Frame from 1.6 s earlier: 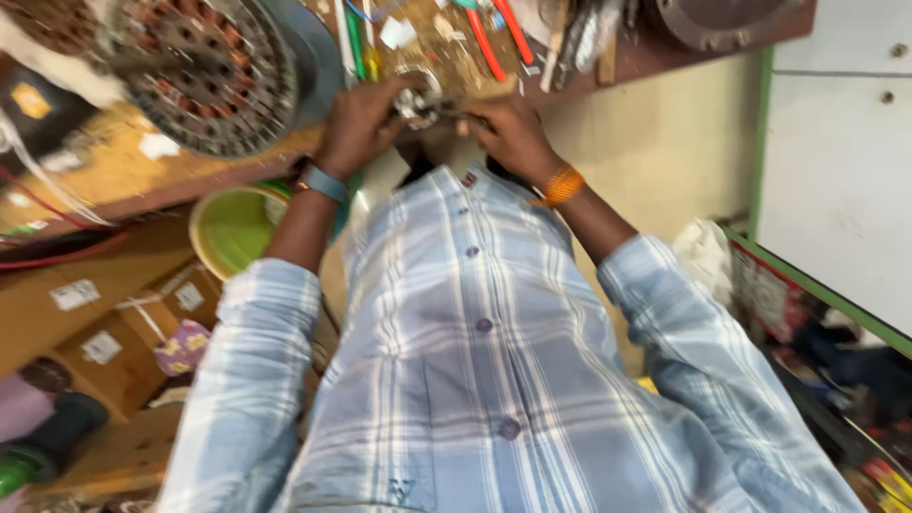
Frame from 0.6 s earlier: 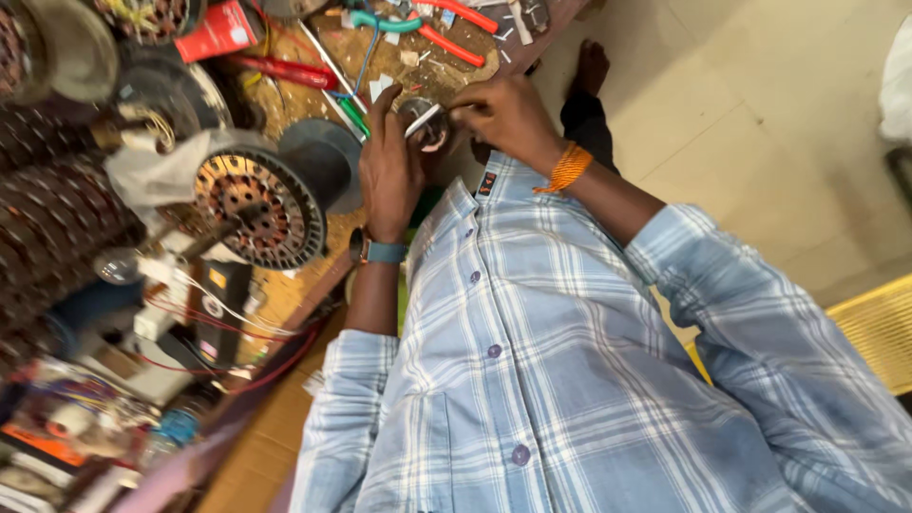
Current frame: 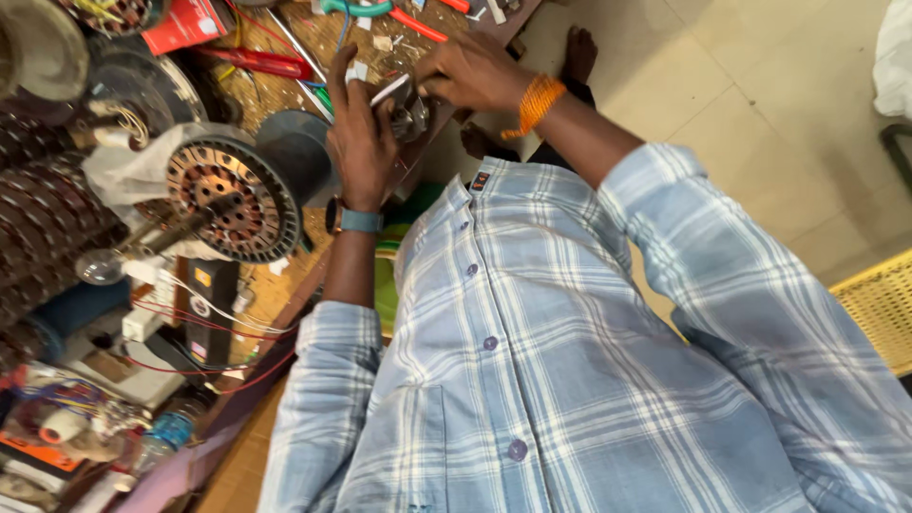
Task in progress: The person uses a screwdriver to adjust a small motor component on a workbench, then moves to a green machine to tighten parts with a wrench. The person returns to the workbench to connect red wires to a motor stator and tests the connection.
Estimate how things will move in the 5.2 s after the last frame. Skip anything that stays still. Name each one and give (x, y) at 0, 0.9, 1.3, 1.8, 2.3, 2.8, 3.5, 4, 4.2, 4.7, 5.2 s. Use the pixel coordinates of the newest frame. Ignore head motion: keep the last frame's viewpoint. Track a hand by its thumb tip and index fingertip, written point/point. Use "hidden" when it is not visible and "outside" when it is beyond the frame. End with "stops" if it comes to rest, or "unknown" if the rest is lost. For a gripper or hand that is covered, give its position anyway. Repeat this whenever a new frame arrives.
round metal winding head with guide plates: (402, 110) (388, 92) (388, 92) (385, 98) (396, 119) (397, 118) (400, 123) stops
steel hex key: (441, 91) (427, 97) hidden hidden hidden hidden (446, 92) (426, 37) stops
left hand: (386, 98)/(372, 89) (409, 117)/(371, 55) (394, 102)/(369, 72) (387, 125)/(362, 108) (413, 138)/(378, 106) (418, 125)/(387, 106) (416, 137)/(391, 113) stops
right hand: (425, 90)/(419, 83) (445, 85)/(434, 84) (417, 102)/(420, 75) (412, 90)/(396, 49) (425, 100)/(409, 92) (424, 98)/(409, 90) (462, 59)/(452, 50) (420, 97)/(419, 88) (419, 90)/(433, 86) (420, 102)/(423, 97) (417, 101)/(429, 96)

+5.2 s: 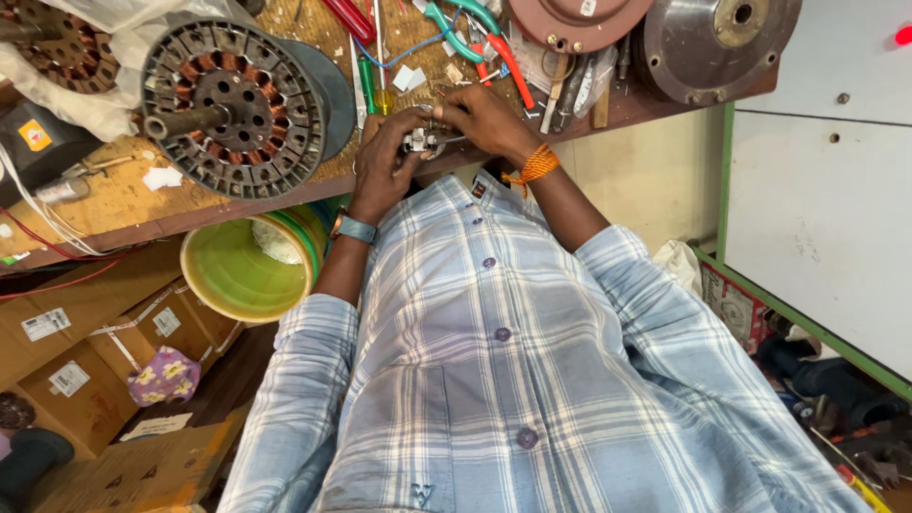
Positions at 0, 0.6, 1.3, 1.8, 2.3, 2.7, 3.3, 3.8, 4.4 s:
right hand: (434, 122)/(442, 124) (441, 122)/(445, 120) (438, 118)/(442, 115) (432, 119)/(437, 117) (438, 114)/(445, 126) (484, 97)/(481, 94) (497, 79)/(503, 62) (441, 135)/(434, 117) (443, 132)/(437, 116)

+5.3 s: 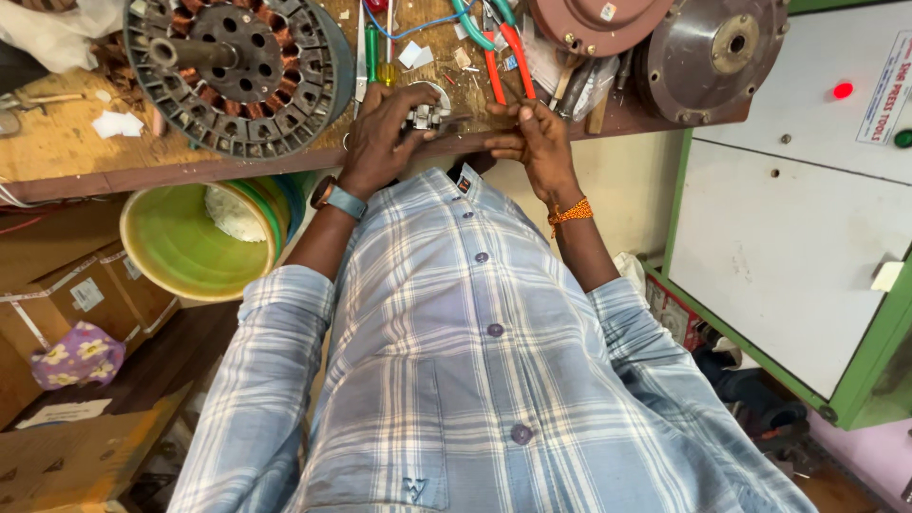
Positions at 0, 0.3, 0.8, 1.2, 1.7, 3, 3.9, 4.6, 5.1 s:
steel hex key: (510, 94) (464, 116) (457, 108) (455, 109) (460, 127) (453, 130) stops
left hand: (428, 138)/(429, 99) (424, 138)/(426, 100) (426, 137)/(423, 102) (424, 137)/(419, 104) (438, 138)/(434, 78) (425, 133)/(415, 98) stops
right hand: (520, 108)/(504, 102) (488, 126)/(485, 108) (486, 114)/(484, 104) (477, 116)/(477, 110) (483, 139)/(481, 124) (470, 151)/(472, 127) (469, 140)/(471, 128) (468, 136)/(462, 132) (466, 135)/(461, 133)

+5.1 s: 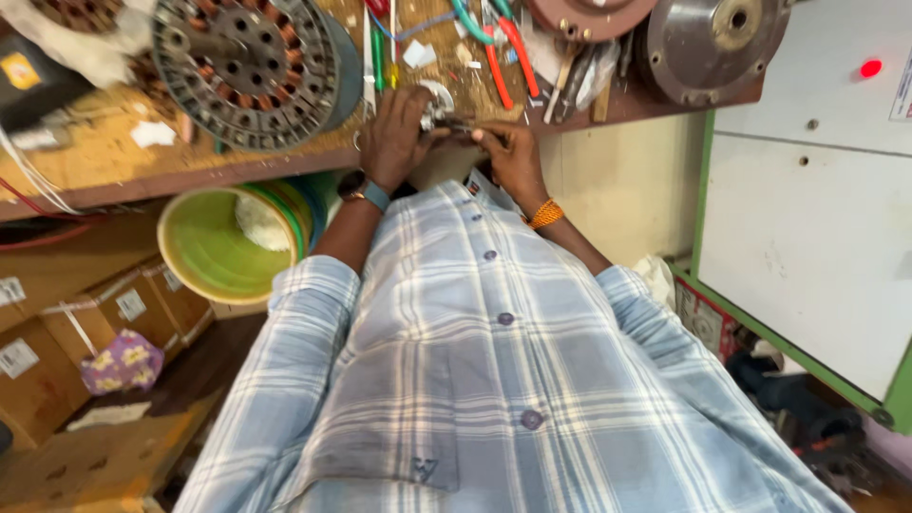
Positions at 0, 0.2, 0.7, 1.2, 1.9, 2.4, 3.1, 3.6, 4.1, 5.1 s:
round metal winding head with guide plates: (433, 111) (430, 110) (435, 120) (372, 169) (280, 222) (271, 180) (287, 157) (281, 155) (318, 148) (327, 157)
steel hex key: (459, 128) (475, 128) (495, 103) (453, 90) (422, 75) (385, 57) stops
green-handled screwdriver: (378, 57) (378, 57) (378, 57) (378, 57) (378, 96) (379, 149) (299, 142) (280, 125) (360, 136) (367, 207)
left hand: (444, 133)/(425, 91) (442, 140)/(423, 79) (435, 129)/(439, 97) (321, 134)/(354, 122) (258, 219)/(271, 205) (215, 179)/(244, 159) (224, 164)/(269, 126) (203, 152)/(258, 118) (237, 139)/(296, 108) (248, 152)/(312, 122)
right hand: (475, 132)/(471, 131) (497, 134)/(490, 138) (520, 104)/(512, 122) (487, 96)/(484, 83) (405, 43)/(389, 6) (374, 165)/(395, 79) (298, 177)/(289, 147) (284, 161)/(282, 144) (347, 162)/(381, 118) (336, 211)/(351, 195)

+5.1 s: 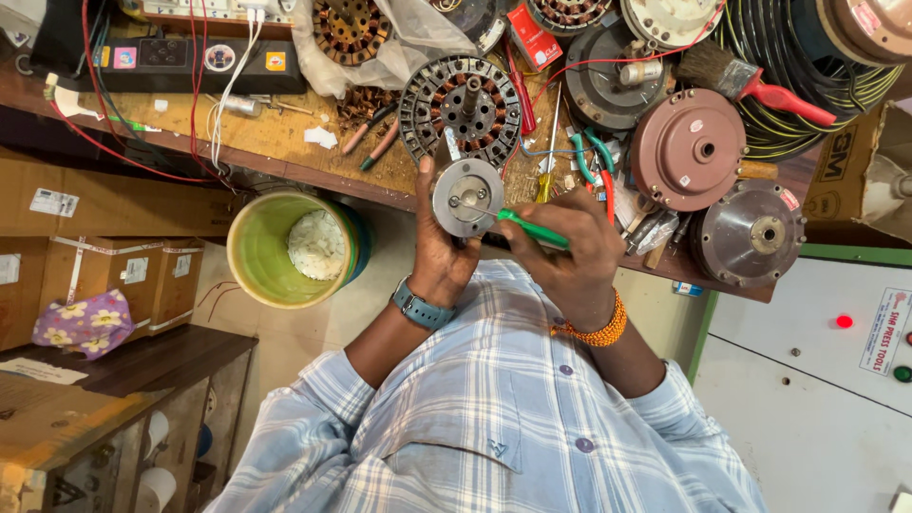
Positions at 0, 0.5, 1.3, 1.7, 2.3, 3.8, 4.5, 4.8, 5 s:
round metal winding head with guide plates: (467, 197) (463, 196) (467, 203) (461, 194) (478, 173) outside outside outside outside
green-handled screwdriver: (527, 227) (528, 201) (527, 223) (525, 216) (577, 180) hidden hidden hidden hidden
left hand: (419, 168)/(468, 170) (411, 176)/(460, 171) (417, 172)/(444, 152) (410, 172)/(436, 150) (437, 131)/(460, 126) outside outside outside outside
right hand: (498, 222)/(532, 210) (494, 215)/(526, 192) (504, 232)/(526, 210) (504, 223)/(511, 213) (587, 189)/(599, 181) outside outside outside outside

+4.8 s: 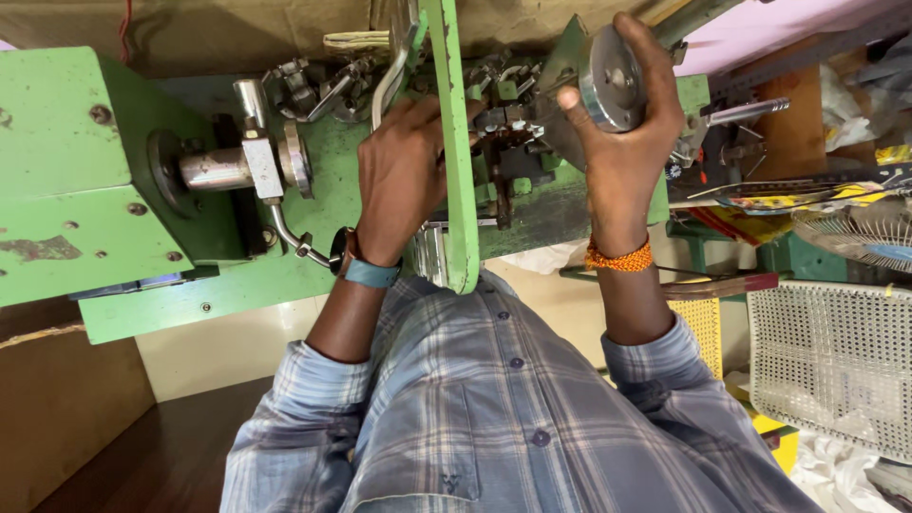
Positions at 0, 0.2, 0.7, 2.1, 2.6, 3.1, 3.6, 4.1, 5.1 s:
round metal winding head with guide plates: (591, 88) (577, 87) (717, 79) (348, 87) (349, 153) stops
slotted stator with shaft and white insulation: (502, 123) (500, 122) (513, 126) (495, 125) (495, 125) (495, 125) (485, 117) (483, 111) (459, 120)
left hand: (466, 145)/(475, 105) (468, 144)/(474, 108) (455, 144)/(462, 95) (312, 170)/(362, 127) (266, 210)/(325, 198) (240, 239)/(289, 175) (358, 169)/(344, 142) (431, 134)/(434, 123) (440, 151)/(441, 140)
right hand: (554, 96)/(617, 33) (536, 102)/(599, 25) (710, 82)/(851, 15) (389, 106)/(354, 56) (466, 53)/outside outside (515, 122)/(509, 88) (505, 132)/(490, 92) (468, 132)/(464, 72)

